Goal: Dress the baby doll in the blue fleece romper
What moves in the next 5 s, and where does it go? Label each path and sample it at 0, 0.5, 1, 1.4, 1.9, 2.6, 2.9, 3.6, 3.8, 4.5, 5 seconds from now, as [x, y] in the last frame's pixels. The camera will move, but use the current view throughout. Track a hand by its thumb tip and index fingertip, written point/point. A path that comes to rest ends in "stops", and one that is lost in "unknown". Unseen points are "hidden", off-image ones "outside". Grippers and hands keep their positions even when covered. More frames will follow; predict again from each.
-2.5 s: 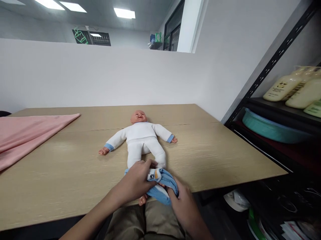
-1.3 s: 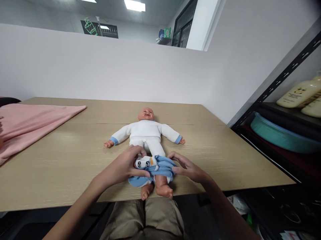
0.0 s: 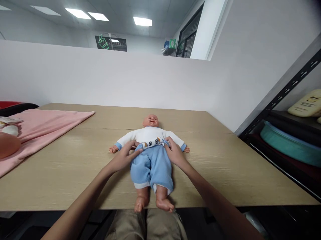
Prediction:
baby doll in white outfit: [151, 147] [151, 147] [151, 147] [151, 147] [151, 147] [151, 147] [151, 147] [154, 143] [154, 141] [152, 136] [151, 135]
blue fleece romper: [151, 163] [152, 161] [153, 157] [152, 155] [154, 153] [153, 149] [154, 149] [151, 145] [152, 144] [153, 147] [154, 151]
left hand: [143, 148]/[141, 147] [138, 150]/[136, 153] [139, 140]/[141, 144] [142, 136]/[143, 138] [146, 133]/[148, 135] [143, 131]/[143, 134] [139, 128]/[140, 132] [134, 129]/[136, 130] [136, 131]/[138, 132] [133, 126]/[133, 129] [136, 126]/[136, 129]
right hand: [163, 143]/[163, 143] [168, 151]/[168, 153] [168, 145]/[165, 143] [162, 141]/[164, 141] [161, 132]/[164, 136] [169, 126]/[166, 132] [163, 131]/[166, 132] [128, 134]/[126, 134] [130, 129]/[126, 128] [139, 125]/[134, 127] [142, 126]/[143, 126]

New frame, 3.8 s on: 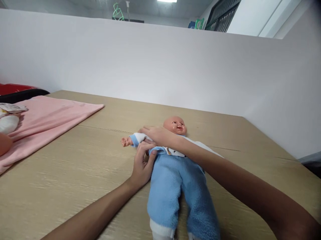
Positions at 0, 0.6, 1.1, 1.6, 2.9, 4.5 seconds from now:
baby doll in white outfit: [175, 158] [177, 159] [178, 161] [178, 161] hidden [180, 162]
left hand: [155, 149]/[157, 149] [150, 141]/[150, 143] [154, 139]/[153, 141] [163, 135]/[162, 137] [158, 154]/[158, 141] [205, 153]/[205, 151]
right hand: [145, 139]/[139, 137] [159, 139]/[152, 141] [162, 138]/[163, 137] [167, 135]/[167, 136] unknown

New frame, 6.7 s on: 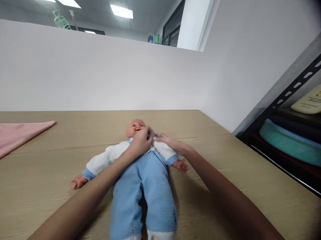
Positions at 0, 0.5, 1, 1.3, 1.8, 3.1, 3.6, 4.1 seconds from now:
left hand: [151, 136]/[153, 135] [147, 138]/[151, 136] [153, 137]/[152, 134] [127, 152]/[126, 152] [117, 162]/[121, 166] outside/[117, 231] unknown
right hand: [153, 146]/[153, 136] [172, 159]/[163, 149] [169, 155]/[165, 147] [166, 153]/[166, 157] [164, 152]/[164, 156] [163, 159]/[156, 154] [166, 156]/[162, 148] [177, 159]/[172, 144]

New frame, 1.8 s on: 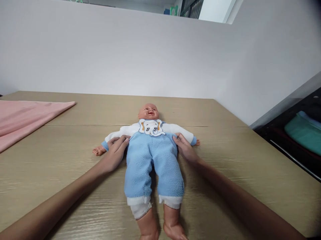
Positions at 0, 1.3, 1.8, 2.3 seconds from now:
left hand: [129, 139]/[133, 143] [149, 224]/[130, 190] unknown
right hand: [173, 136]/[172, 139] [172, 141]/[165, 137] [175, 139]/[172, 132] [185, 144]/[182, 129]

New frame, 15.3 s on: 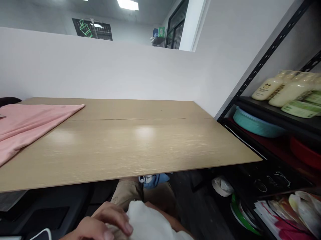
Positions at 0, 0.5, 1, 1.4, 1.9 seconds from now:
baby doll in white outfit: [148, 225] [146, 212] [144, 195] [144, 161] [143, 141]
right hand: [136, 213]/[134, 222] [176, 213]/[159, 185] [155, 163]/[156, 147] [152, 134]/[152, 133] [158, 124]/[155, 122]

